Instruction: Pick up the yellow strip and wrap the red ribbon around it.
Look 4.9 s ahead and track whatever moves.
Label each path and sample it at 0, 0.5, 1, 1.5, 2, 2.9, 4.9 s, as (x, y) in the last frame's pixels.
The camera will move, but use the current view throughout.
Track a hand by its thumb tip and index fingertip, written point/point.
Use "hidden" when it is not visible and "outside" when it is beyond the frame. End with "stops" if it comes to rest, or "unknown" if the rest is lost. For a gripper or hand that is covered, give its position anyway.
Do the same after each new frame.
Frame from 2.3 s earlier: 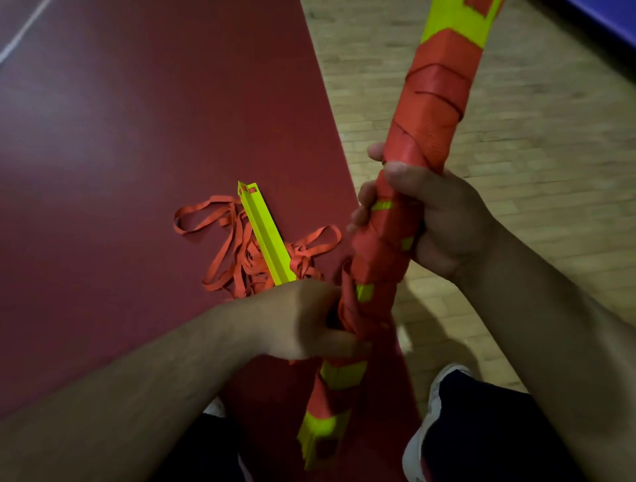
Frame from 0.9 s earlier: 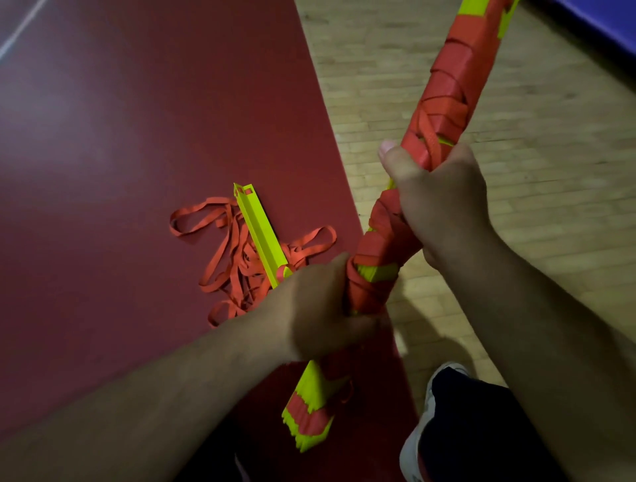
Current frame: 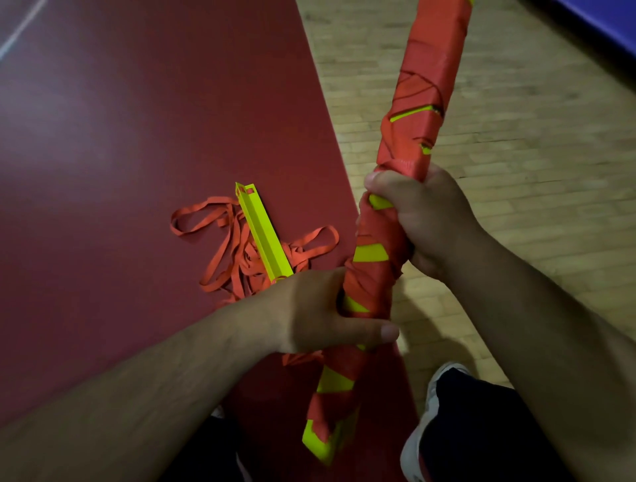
bundle of yellow strips wrapped in red ribbon: (388, 214) (406, 212) (409, 210) (446, 204) (478, 179) (420, 225) (474, 211)
long loose red ribbon: (243, 266) (250, 259) (252, 263) (311, 290) (316, 249) (293, 251) (326, 346)
left hand: (399, 332)/(380, 312) (385, 347)/(370, 340) (394, 367)/(384, 353) (306, 271)/(309, 259) (369, 151)/(339, 127) (243, 190)/(271, 212) (419, 298)/(401, 319)
right hand: (365, 181)/(369, 183) (404, 147)/(366, 150) (399, 160)/(377, 169) (446, 132)/(412, 151) (514, 104)/(448, 119) (389, 192)/(381, 203) (502, 123)/(438, 148)

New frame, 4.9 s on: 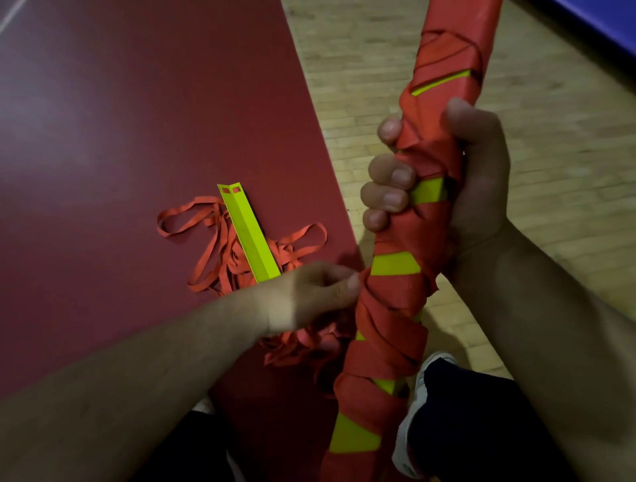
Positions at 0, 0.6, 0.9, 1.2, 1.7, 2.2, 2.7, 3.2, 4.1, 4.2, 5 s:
bundle of yellow strips wrapped in red ribbon: (425, 199) (412, 179) (408, 157) (391, 165) (389, 197) (394, 188) (371, 190) (386, 196) (386, 170) (383, 159) (399, 159)
long loose red ribbon: (293, 338) (295, 334) (230, 252) (218, 249) (224, 254) (225, 250) (224, 256) (227, 257) (233, 262) stops
left hand: (379, 287)/(370, 309) (337, 276)/(323, 288) (359, 316)/(337, 275) (343, 305)/(324, 280) (326, 355)/(341, 336) (339, 317)/(313, 276) (337, 339)/(332, 320) (335, 341)/(345, 308) (362, 317)/(326, 280) (351, 308)/(330, 283) (344, 343)/(321, 308)
right hand: (445, 112)/(388, 138) (408, 111)/(390, 133) (404, 113)/(396, 126) (397, 121)/(390, 131) (383, 159)/(370, 150) (382, 155)/(380, 161) (369, 171)/(339, 150) (372, 156)/(370, 168) (374, 149)/(380, 148) (381, 156)/(373, 147) (375, 148)/(388, 141)

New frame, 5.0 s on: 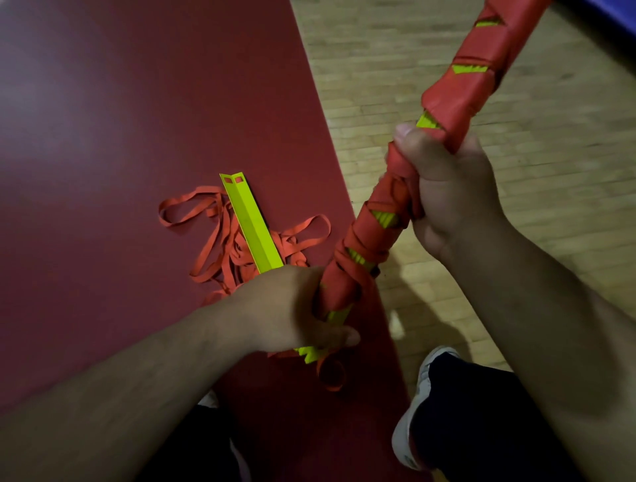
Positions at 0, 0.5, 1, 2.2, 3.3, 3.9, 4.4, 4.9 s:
bundle of yellow strips wrapped in red ribbon: (417, 149) (411, 158) (415, 167) (403, 168) (412, 186) (390, 220) (356, 243) (297, 208)
long loose red ribbon: (237, 256) (241, 260) (243, 263) (240, 264) (234, 260) (262, 299) (288, 335) (269, 298)
left hand: (355, 339)/(331, 304) (368, 352)/(369, 331) (376, 350)/(375, 325) (371, 359)/(357, 328) (367, 355)/(363, 332) unknown
right hand: (392, 137)/(405, 130) (421, 133)/(371, 140) (401, 138)/(386, 144) (367, 146)/(376, 150) (412, 132)/(397, 154) (382, 175)/(382, 190) (355, 198)/(339, 233) (300, 291)/(320, 268)

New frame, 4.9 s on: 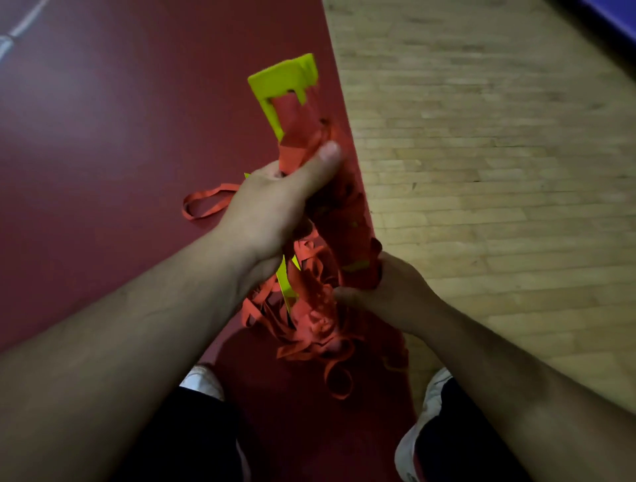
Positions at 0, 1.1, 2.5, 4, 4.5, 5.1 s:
bundle of yellow strips wrapped in red ribbon: (338, 214) (317, 213) (328, 220) (323, 208) (335, 209) (326, 208)
long loose red ribbon: (310, 298) (299, 299) (295, 287) (294, 294) stops
left hand: (347, 143)/(331, 174) (270, 113)/(301, 151) (246, 119)/(264, 159) (293, 169)/(274, 177) (274, 153)/(276, 169) (282, 144)/(287, 186)
right hand: (328, 295)/(348, 274) (337, 302)/(359, 237) (357, 291)/(357, 257) (365, 293)/(365, 238) (363, 288)/(368, 225) (384, 308)/(348, 279)

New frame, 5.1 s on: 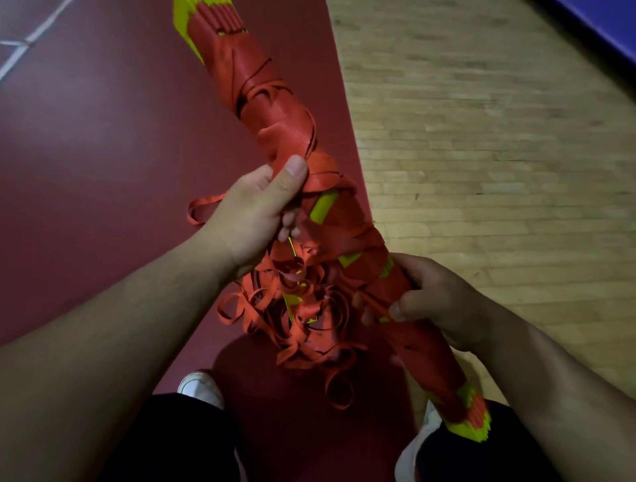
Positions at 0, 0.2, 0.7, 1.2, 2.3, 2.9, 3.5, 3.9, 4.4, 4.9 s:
bundle of yellow strips wrapped in red ribbon: (338, 219) (332, 216) (334, 212) (352, 195) (321, 208) (340, 201) (313, 202) (341, 199) stops
left hand: (298, 156)/(300, 197) (307, 149)/(305, 198) (308, 159)/(300, 189) (292, 171)/(308, 187) (302, 152)/(303, 190) (310, 157)/(324, 185) (308, 151)/(301, 188) (310, 181)/(313, 202) (293, 173)/(321, 179) (310, 149)/(322, 196)
right hand: (393, 319)/(357, 289) (364, 303)/(348, 263) (358, 295)/(376, 244) (366, 288)/(377, 240) (336, 311)/(349, 266) (355, 274)/(356, 276) (333, 311)/(348, 255) (370, 310)/(360, 276) (374, 310)/(358, 296) (378, 315)/(355, 300)

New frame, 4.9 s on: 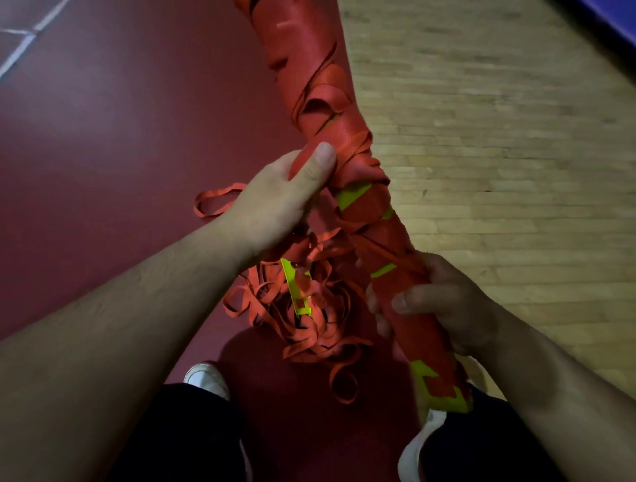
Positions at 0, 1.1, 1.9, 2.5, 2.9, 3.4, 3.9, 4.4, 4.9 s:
bundle of yellow strips wrapped in red ribbon: (358, 189) (355, 184) (393, 152) (387, 142) (383, 149) (378, 162) (341, 170) (342, 177) (362, 128)
long loose red ribbon: (313, 298) (318, 297) (321, 290) (320, 284) (327, 285) (324, 282) (324, 290) (324, 293) (341, 275)
left hand: (329, 138)/(338, 187) (324, 176)/(311, 186) (360, 186)/(339, 195) (342, 141)/(338, 161) (335, 150)/(351, 184) (346, 140)/(363, 163) (356, 162)/(336, 173) (348, 165)/(331, 183) (324, 169)/(333, 200)
right hand: (391, 308)/(367, 294) (370, 277)/(387, 256) (403, 239)/(441, 204) (391, 256)/(424, 199) (388, 251)/(418, 205) (385, 271)/(382, 240) (371, 263)/(365, 248) (351, 287)/(375, 247) (386, 265)/(408, 217)

